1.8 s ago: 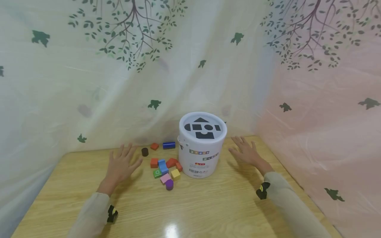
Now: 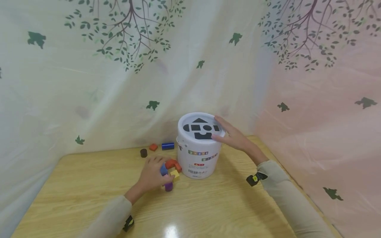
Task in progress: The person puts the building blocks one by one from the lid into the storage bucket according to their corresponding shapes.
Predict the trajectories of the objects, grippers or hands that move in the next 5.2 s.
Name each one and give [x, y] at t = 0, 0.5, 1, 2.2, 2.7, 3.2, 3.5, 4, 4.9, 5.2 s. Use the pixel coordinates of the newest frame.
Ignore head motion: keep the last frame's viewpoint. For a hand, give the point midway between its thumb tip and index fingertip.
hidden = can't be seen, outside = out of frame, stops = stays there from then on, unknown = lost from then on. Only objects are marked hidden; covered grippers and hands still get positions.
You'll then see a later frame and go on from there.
yellow cube block: [175, 175] [175, 175] [174, 174] [173, 175] [173, 171] [170, 170] [166, 161] [162, 135] [180, 119] [184, 120]
left hand: [174, 168] [174, 170] [176, 175] [175, 177] [174, 173] [170, 171] [166, 162] [161, 136] [178, 120] [183, 120]

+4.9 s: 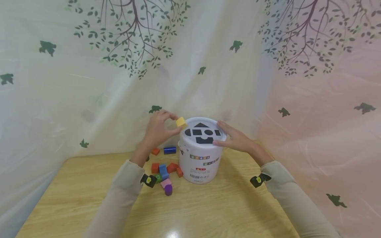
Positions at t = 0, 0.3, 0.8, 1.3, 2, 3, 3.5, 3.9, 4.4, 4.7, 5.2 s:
yellow cube block: [182, 123] [185, 124] [191, 125] [195, 126] [196, 127] hidden hidden hidden hidden hidden hidden
left hand: [180, 124] [184, 124] [190, 125] [193, 126] [196, 128] [196, 128] [190, 127] [182, 126] [171, 133] [167, 139] [162, 152]

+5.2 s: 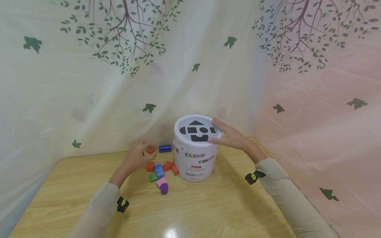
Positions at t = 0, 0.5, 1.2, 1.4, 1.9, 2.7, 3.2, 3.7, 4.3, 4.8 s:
orange-red cube block: [150, 167] [150, 167] [150, 167] [150, 167] [150, 167] [148, 167] [148, 161] [153, 149] [164, 129] [180, 122]
left hand: [157, 151] [153, 161] [151, 165] [151, 165] [151, 167] [149, 167] [149, 162] [151, 150] [163, 129] [178, 123]

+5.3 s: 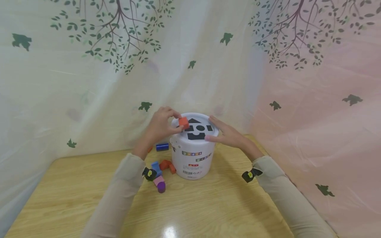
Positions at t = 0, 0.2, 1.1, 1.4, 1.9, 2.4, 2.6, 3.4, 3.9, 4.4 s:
left hand: [182, 123] [184, 124] [187, 125] [187, 124] [182, 123] [171, 124] [166, 126] [144, 143] [140, 151] [140, 152]

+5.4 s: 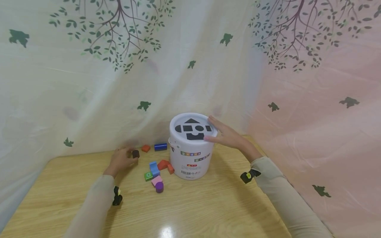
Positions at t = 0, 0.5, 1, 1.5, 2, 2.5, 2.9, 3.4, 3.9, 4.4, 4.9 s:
dark brown cylinder block: [136, 154] [136, 155] [136, 155] [139, 148] [145, 137] [162, 123] [175, 119] [191, 121] [199, 123] stops
left hand: [137, 154] [137, 156] [137, 156] [140, 149] [146, 138] [162, 124] [176, 120] [191, 122] [198, 124] stops

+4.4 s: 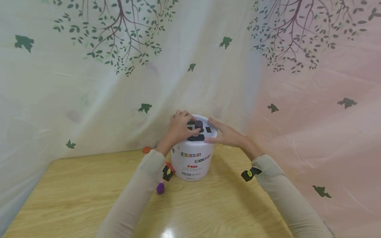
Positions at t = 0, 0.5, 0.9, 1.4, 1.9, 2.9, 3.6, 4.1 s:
left hand: [199, 125] [200, 126] [199, 124] [190, 122] [178, 122] [165, 148] [170, 166] [171, 169]

